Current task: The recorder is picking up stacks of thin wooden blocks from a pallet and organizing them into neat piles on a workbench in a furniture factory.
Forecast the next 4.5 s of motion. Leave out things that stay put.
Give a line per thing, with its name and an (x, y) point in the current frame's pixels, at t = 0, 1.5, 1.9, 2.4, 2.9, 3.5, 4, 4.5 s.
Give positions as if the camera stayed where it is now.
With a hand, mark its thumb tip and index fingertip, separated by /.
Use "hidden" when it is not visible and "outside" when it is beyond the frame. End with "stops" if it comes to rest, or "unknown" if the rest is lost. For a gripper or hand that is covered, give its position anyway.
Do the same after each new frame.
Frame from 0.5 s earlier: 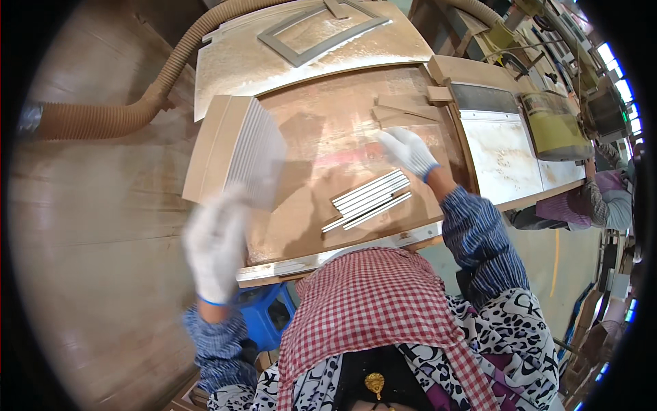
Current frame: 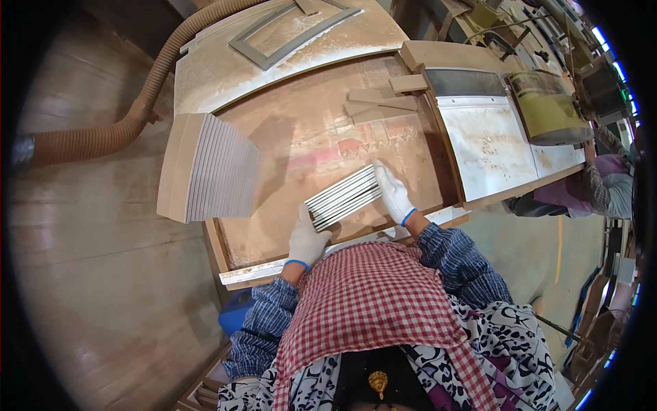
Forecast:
bundle of white-edged wooden strips: (344, 197) (271, 187) (261, 194) (262, 188) stops
small bunch of brown wooden strips: hidden hidden hidden (360, 106) (360, 106) (294, 136) (305, 142) (317, 158)
left hand: (327, 233)/(307, 207) (254, 218)/(258, 222) (251, 223)/(252, 224) (252, 219)/(257, 222) (281, 191)/(282, 202) (301, 193)/(290, 195) (324, 165)/(294, 158) (327, 190)/(316, 185)
right hand: (380, 172)/(376, 165) (258, 173)/(256, 175) (256, 177)/(267, 186) (260, 142)/(277, 151) (353, 148)/(344, 158) (303, 121)/(305, 108) (325, 157)/(337, 144) (326, 168)/(334, 155)

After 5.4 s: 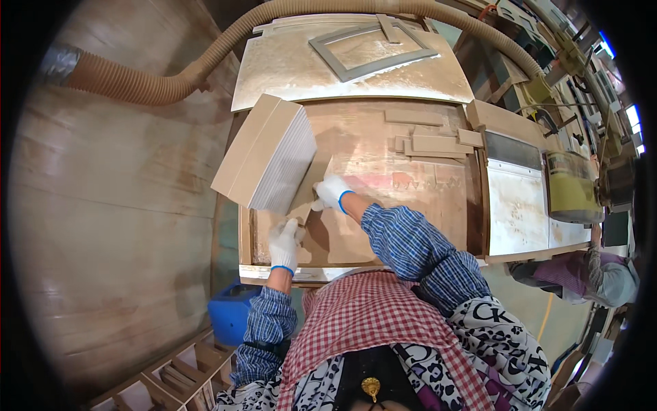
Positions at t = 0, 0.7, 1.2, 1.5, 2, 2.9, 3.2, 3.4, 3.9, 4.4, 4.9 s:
bundle of white-edged wooden strips: (435, 148) (435, 148) (457, 163) (456, 168) (462, 184) (452, 178) (446, 184) (443, 183) (423, 209) (411, 215) (397, 229)
small bunch of white-edged wooden strips: hidden (449, 144) (449, 144) (449, 144) (449, 144) (454, 167) (450, 169) (436, 161) (399, 206) (392, 207) (381, 218)
left hand: (296, 221)/(296, 221) (400, 175)/(399, 156) (415, 179)/(406, 160) (415, 180)/(411, 168) (412, 211)/(418, 188) (429, 185)/(425, 165) (415, 180)/(417, 168) (403, 178)/(402, 166) (378, 242)/(368, 210) (375, 249)/(360, 214) (367, 246)/(356, 217)
right hand: (309, 194)/(319, 194) (416, 203)/(409, 207) (440, 189)/(433, 193) (426, 184)/(421, 187) (424, 197)/(412, 207) (422, 195)/(416, 208) (417, 192)/(407, 205) (415, 192)/(407, 204) (384, 226)/(375, 228) (414, 193)/(409, 182) (390, 231)/(385, 203)

